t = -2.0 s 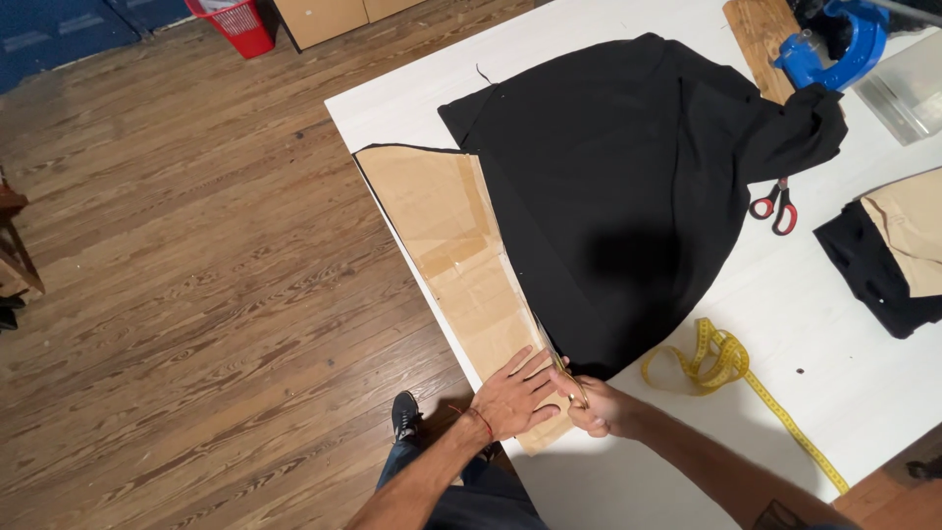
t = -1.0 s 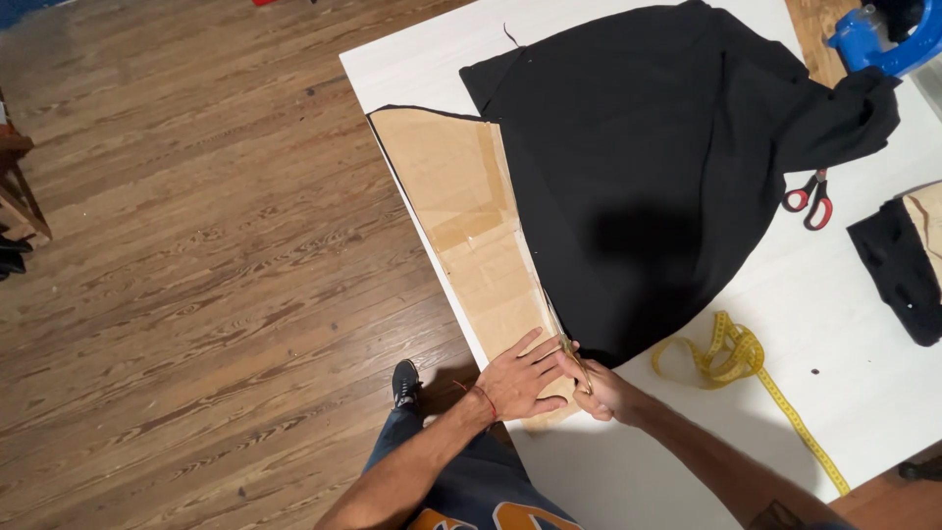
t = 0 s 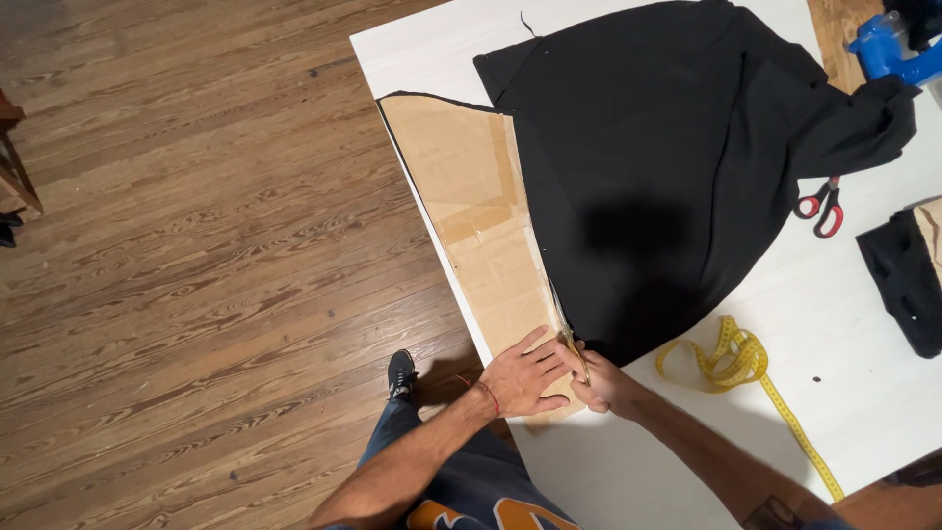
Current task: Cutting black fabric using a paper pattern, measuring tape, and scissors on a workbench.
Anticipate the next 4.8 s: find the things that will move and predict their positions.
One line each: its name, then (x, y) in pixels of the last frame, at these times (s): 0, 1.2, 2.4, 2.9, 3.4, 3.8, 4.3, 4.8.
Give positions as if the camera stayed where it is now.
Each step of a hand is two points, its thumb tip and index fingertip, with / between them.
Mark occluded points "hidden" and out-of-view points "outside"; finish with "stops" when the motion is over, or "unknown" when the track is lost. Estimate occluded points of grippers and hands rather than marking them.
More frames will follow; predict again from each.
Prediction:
gold-handled tailor's scissors: (568, 337) (567, 315) (564, 299) (563, 300) (563, 298) (566, 304) (567, 312) (572, 319)
left hand: (569, 402)/(572, 360) (573, 399)/(569, 355) (575, 402)/(582, 357) (576, 404)/(584, 358) (578, 394)/(589, 347) (574, 396)/(587, 351) (575, 404)/(576, 353) (575, 420)/(583, 368)
right hand: (561, 345)/(556, 366) (561, 326)/(556, 347) (555, 308)/(551, 326) (558, 306)/(564, 332) (558, 300)/(568, 329) (562, 309)/(570, 337) (564, 318)/(562, 352) (567, 332)/(566, 360)

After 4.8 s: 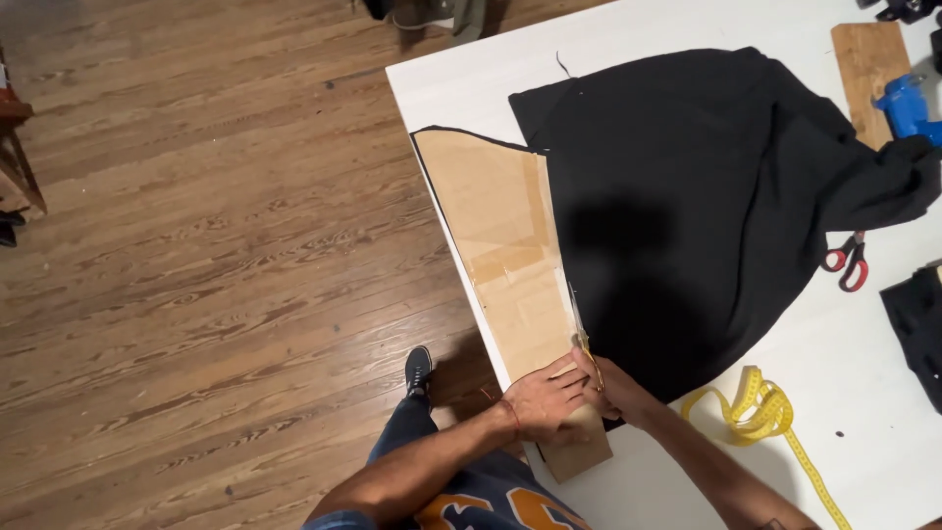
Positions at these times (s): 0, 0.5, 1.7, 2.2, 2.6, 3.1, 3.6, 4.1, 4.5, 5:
gold-handled tailor's scissors: (583, 337) (584, 347) (585, 346) (581, 333) (580, 330) (570, 323) (557, 317) (556, 311) (553, 297) (552, 288)
left hand: (587, 439)/(595, 387) (589, 442)/(593, 393) (593, 447)/(596, 397) (593, 444)/(604, 394) (587, 437)/(585, 404) (515, 309)/(505, 250) (507, 303)/(498, 239) stops
right hand: (579, 350)/(577, 378) (579, 357)/(575, 383) (579, 356)/(573, 378) (576, 340)/(579, 368) (571, 341)/(576, 371) (559, 331)/(555, 353) (548, 320)/(549, 348) (545, 313)/(545, 342) (547, 302)/(549, 332) (539, 291)/(536, 314)

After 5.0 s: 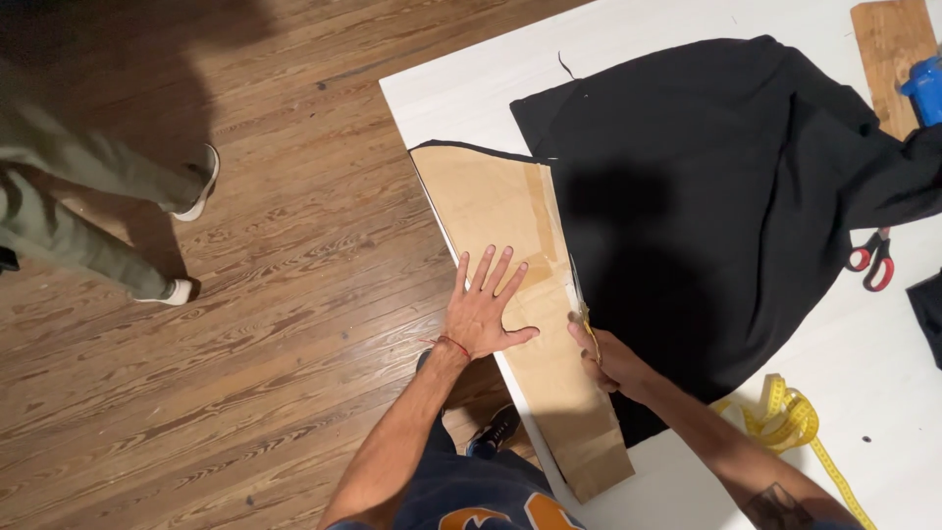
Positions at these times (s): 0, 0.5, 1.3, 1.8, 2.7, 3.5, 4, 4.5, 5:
gold-handled tailor's scissors: (584, 317) (581, 305) (576, 280) (573, 260) (567, 242) (563, 217) (564, 209) (565, 199) (562, 184)
right hand: (571, 323)/(568, 343) (570, 312)/(576, 340) (569, 288)/(575, 319) (566, 268)/(571, 297) (557, 248)/(563, 273) (553, 226)/(558, 252) (552, 217)/(566, 244) (557, 203)/(562, 234) (555, 190)/(563, 222)

